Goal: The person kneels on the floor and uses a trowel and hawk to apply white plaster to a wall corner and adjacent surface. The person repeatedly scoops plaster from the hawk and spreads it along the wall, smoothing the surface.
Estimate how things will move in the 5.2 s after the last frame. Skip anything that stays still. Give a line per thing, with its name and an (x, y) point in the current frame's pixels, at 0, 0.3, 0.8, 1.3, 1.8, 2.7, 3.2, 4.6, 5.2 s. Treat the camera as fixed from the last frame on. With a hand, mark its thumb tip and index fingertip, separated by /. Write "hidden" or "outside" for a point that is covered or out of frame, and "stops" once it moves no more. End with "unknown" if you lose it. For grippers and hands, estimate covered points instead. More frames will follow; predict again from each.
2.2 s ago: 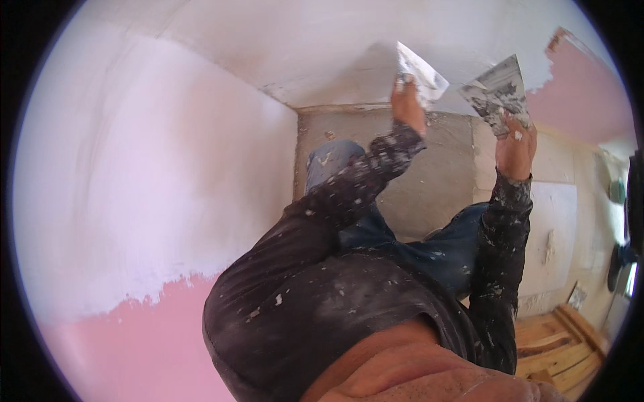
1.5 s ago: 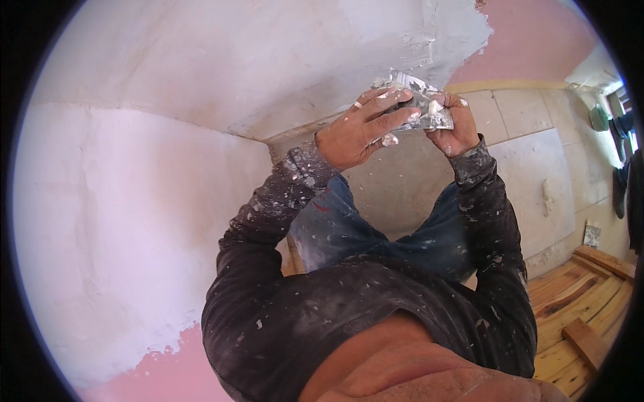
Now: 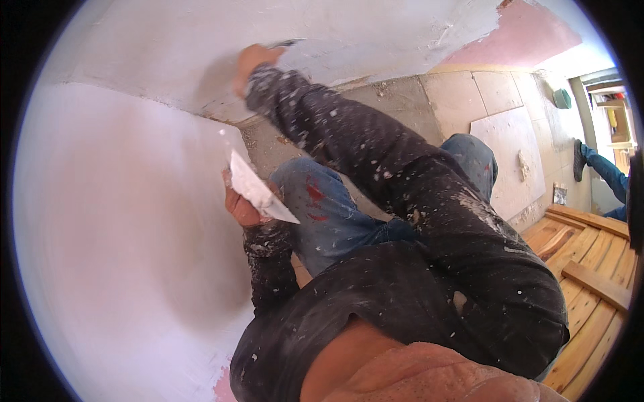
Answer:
metal plaster scraper: (256, 189) (237, 201) (236, 189) (239, 160) (214, 140) (209, 134) (262, 106) (241, 123) (274, 107)
metal plaster scraper: (285, 44) (319, 97) (297, 81) (235, 49) (461, 118) (439, 110) (439, 110) (440, 114) (436, 116)
left hand: (220, 183)/(229, 157) (206, 194)/(213, 174) (204, 191)/(211, 170) (224, 178)/(223, 160) (221, 142)/(211, 142) (224, 137)/(209, 137) (276, 110)/(255, 111) (259, 128)/(237, 127) (289, 117)/(266, 111)
right hand: (250, 88)/(260, 70) (301, 108)/(314, 92) (285, 107)/(300, 92) (239, 68)/(244, 58) (468, 134)/(461, 118) (449, 125)/(443, 109) (448, 125)/(441, 110) (450, 133)/(444, 116) (447, 137)/(440, 119)

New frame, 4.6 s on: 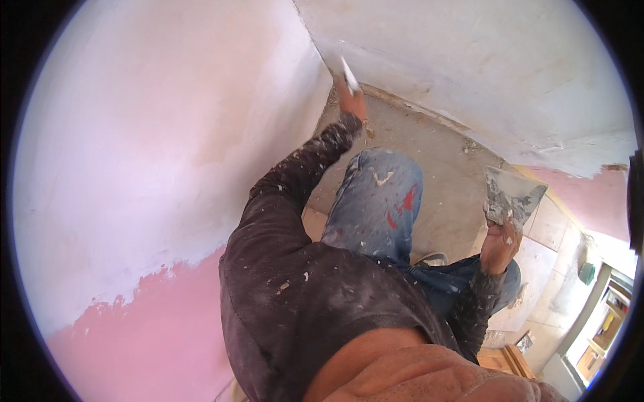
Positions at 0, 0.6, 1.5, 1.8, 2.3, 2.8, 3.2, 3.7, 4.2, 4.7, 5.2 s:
metal plaster scraper: (349, 75) (386, 86) (377, 88) (339, 102) (340, 93) (347, 109) (322, 78) (351, 82) (323, 76) (320, 74) (317, 74)
metal plaster scraper: (512, 196) (509, 195) (506, 195) (496, 190) (493, 190) (489, 188) (489, 190) (486, 188) stops
left hand: (360, 91)/(343, 75) (391, 103)/(377, 83) (380, 101)/(366, 86) (342, 109)/(332, 103) (333, 85)/(333, 85) (343, 107)/(345, 106) (328, 89)/(320, 83) (362, 90)/(355, 85) (327, 85)/(320, 84) (325, 81)/(317, 76) (324, 80)/(316, 76)
right hand: (510, 216)/(513, 200) (506, 217)/(509, 200) (503, 215)/(505, 199) (498, 211)/(499, 197) (496, 207)/(493, 197) (491, 205)/(489, 196) (492, 205)/(491, 196) (485, 207)/(486, 201) stops

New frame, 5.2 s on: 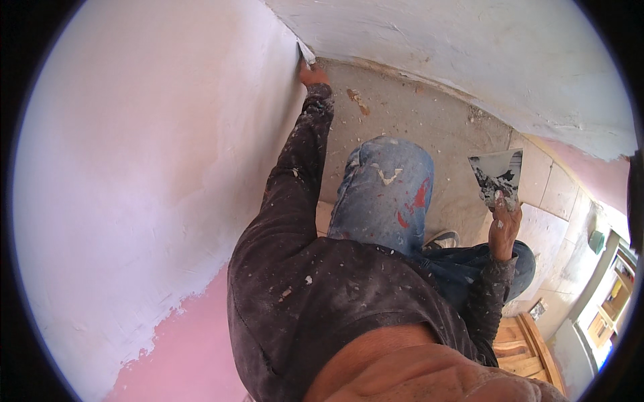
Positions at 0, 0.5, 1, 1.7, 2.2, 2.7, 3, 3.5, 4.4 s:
metal plaster scraper: (306, 53) (388, 73) (307, 38) (357, 39) (303, 31) (380, 62) (306, 23) (388, 59) (369, 46)
metal plaster scraper: (496, 178) (498, 176) (494, 173) (495, 172) (493, 173) (492, 177) (489, 172) (486, 176) (476, 163)
left hand: (315, 59)/(305, 55) (390, 83)/(379, 71) (313, 50)/(301, 39) (365, 59)/(355, 47) (315, 40)/(303, 28) (387, 77)/(374, 60) (324, 36)/(300, 23) (391, 75)/(373, 49) (352, 54)/(349, 43)
right hand: (498, 199)/(498, 190) (500, 196)/(501, 186) (497, 191)/(496, 178) (496, 191)/(494, 179) (497, 194)/(497, 180) (496, 196)/(495, 183) (493, 193)/(494, 178) (491, 196)/(492, 180) (483, 200)/(484, 175)

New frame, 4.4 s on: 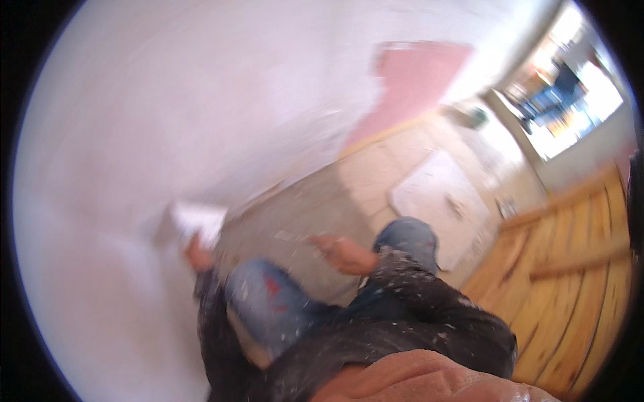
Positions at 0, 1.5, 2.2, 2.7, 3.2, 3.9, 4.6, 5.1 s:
metal plaster scraper: (198, 223) (168, 255) (139, 223) (241, 178) (334, 208) (293, 199) (153, 200) (183, 216)
metal plaster scraper: (297, 238) (340, 203) (331, 201) (339, 197) (343, 200) (368, 198) (384, 192) (397, 184)
left hand: (193, 237)/(187, 230) (165, 260)/(163, 257) (146, 218)/(135, 224) (240, 174)/(236, 182) (332, 231)/(329, 199) (285, 217)/(305, 199) (163, 189)/(148, 203) (181, 220)/(180, 218)
right hand: (325, 252)/(310, 238) (355, 212)/(346, 203) (345, 209)/(339, 200) (355, 209)/(346, 198) (360, 191)/(349, 194) (384, 190)/(362, 181) (402, 190)/(382, 172) (411, 186)/(392, 171)

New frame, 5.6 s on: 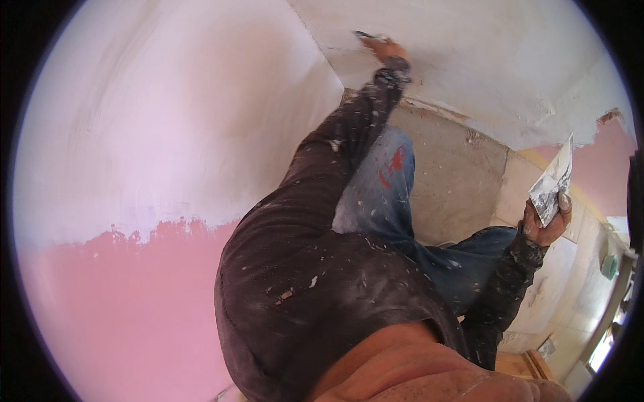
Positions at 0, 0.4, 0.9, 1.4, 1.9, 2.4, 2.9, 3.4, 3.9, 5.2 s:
metal plaster scraper: (369, 37) (409, 65) (379, 26) (377, 67) (325, 62) (319, 61) (365, 108) (363, 96) (344, 44) (368, 102)
metal plaster scraper: (552, 185) (560, 191) (552, 182) (559, 191) (557, 189) (553, 188) (554, 189) (547, 178) (543, 178) (501, 155)
left hand: (355, 45)/(358, 35) (403, 60)/(402, 63) (396, 38)/(377, 29) (376, 72)/(375, 64) (339, 91)/(337, 82) (334, 80)/(332, 71) (360, 111)/(358, 104) (358, 79)/(364, 79) (321, 32)/(330, 31) (355, 95)/(362, 93)
right hand: (560, 199)/(555, 171) (565, 205)/(563, 182) (565, 199)/(560, 175) (567, 204)/(561, 184) (567, 203)/(559, 187) (564, 204)/(558, 183) (565, 204)/(559, 178) (557, 194)/(551, 169) (556, 193)/(549, 168) (503, 176)/(505, 160)

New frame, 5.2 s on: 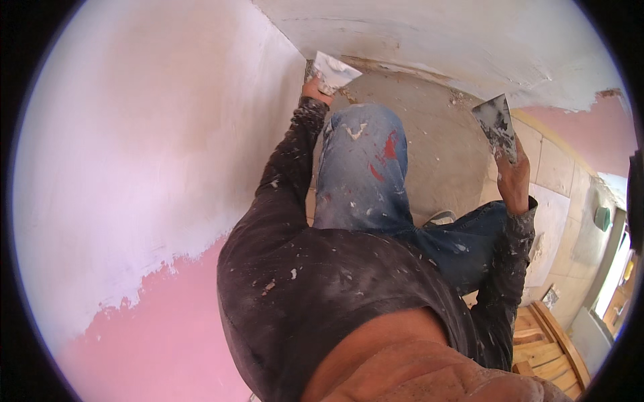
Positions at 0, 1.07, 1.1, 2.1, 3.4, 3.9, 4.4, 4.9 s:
metal plaster scraper: (333, 73) (343, 80) (341, 80) (339, 71) (342, 73) (328, 23) (419, 43) (509, 75)
metal plaster scraper: (497, 126) (478, 130) (477, 131) (485, 143) (481, 142) (484, 142) (520, 129) (541, 147)
left hand: (317, 69)/(324, 66) (332, 77)/(338, 73) (331, 74)/(337, 70) (339, 78)/(332, 71) (333, 71)/(338, 65) (309, 17)/(316, 14) (380, 23)/outside (488, 81)/(472, 13)
right hand: (502, 149)/(502, 131) (489, 151)/(484, 126) (490, 150)/(484, 126) (497, 159)/(489, 134) (494, 160)/(486, 135) (495, 162)/(490, 136) (528, 154)/(523, 132) (553, 164)/(546, 143)

